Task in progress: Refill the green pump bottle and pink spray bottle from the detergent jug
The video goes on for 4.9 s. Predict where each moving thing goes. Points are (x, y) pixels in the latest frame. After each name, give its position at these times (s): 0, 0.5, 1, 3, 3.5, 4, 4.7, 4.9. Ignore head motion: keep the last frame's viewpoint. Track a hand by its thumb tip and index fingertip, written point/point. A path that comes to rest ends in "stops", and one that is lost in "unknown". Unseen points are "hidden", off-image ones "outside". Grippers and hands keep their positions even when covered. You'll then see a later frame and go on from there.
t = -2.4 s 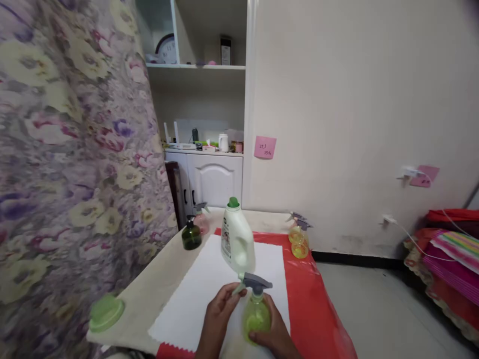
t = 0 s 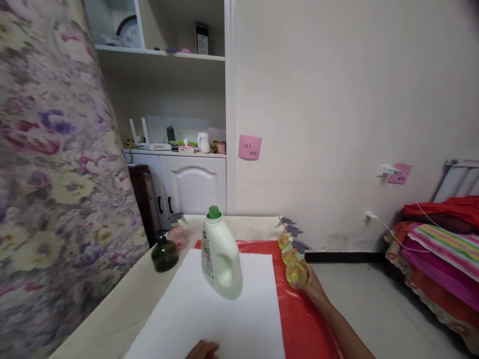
dark green bottle: (165, 256) (165, 256) (165, 256) (160, 264) outside outside outside outside
black pump head with tube: (162, 238) (162, 238) (162, 238) (153, 247) (221, 328) (215, 355) (209, 358) outside
right hand: (294, 280)/(299, 262) (294, 280)/(299, 262) (303, 290)/(304, 279) unknown

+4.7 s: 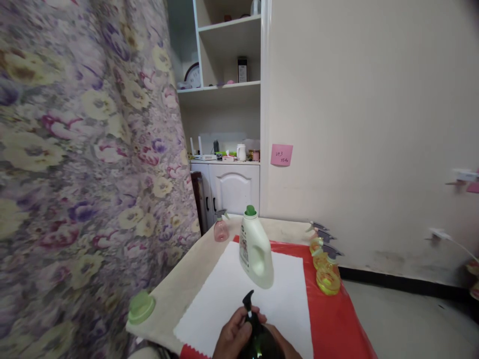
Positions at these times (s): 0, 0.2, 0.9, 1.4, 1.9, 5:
black pump head with tube: (249, 305) (247, 308) (248, 311) (250, 311) (247, 308) (214, 270)
left hand: (249, 322)/(255, 311) (255, 325)/(252, 315) (251, 325)/(255, 308) (254, 325)/(255, 309) (252, 321)/(252, 309) (218, 272)/(216, 268)
right hand: (259, 344)/(250, 326) (259, 351)/(250, 326) (263, 348)/(251, 324) outside/(253, 318) outside/(252, 321) unknown

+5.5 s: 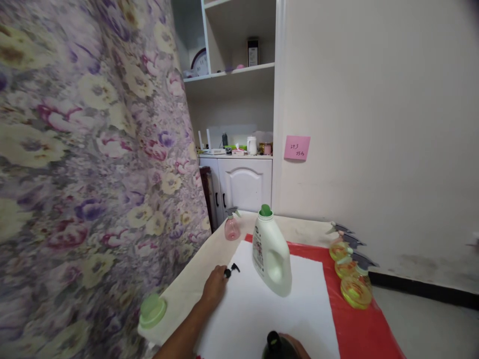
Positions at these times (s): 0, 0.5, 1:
left hand: (231, 275)/(229, 270) (240, 305)/(243, 293) outside/(277, 321)

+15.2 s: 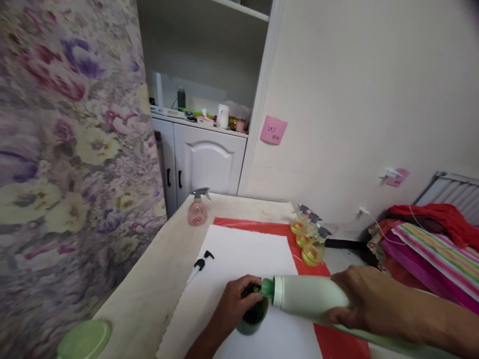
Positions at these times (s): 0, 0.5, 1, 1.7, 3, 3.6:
pale green detergent jug: (319, 300) (319, 300) (320, 300) (320, 300) (322, 306) (321, 283)
right hand: (334, 316)/(342, 308) (334, 314)/(340, 306) (334, 314)/(340, 307) (334, 313)/(341, 306) (336, 316)/(345, 316) (323, 262)/(334, 277)

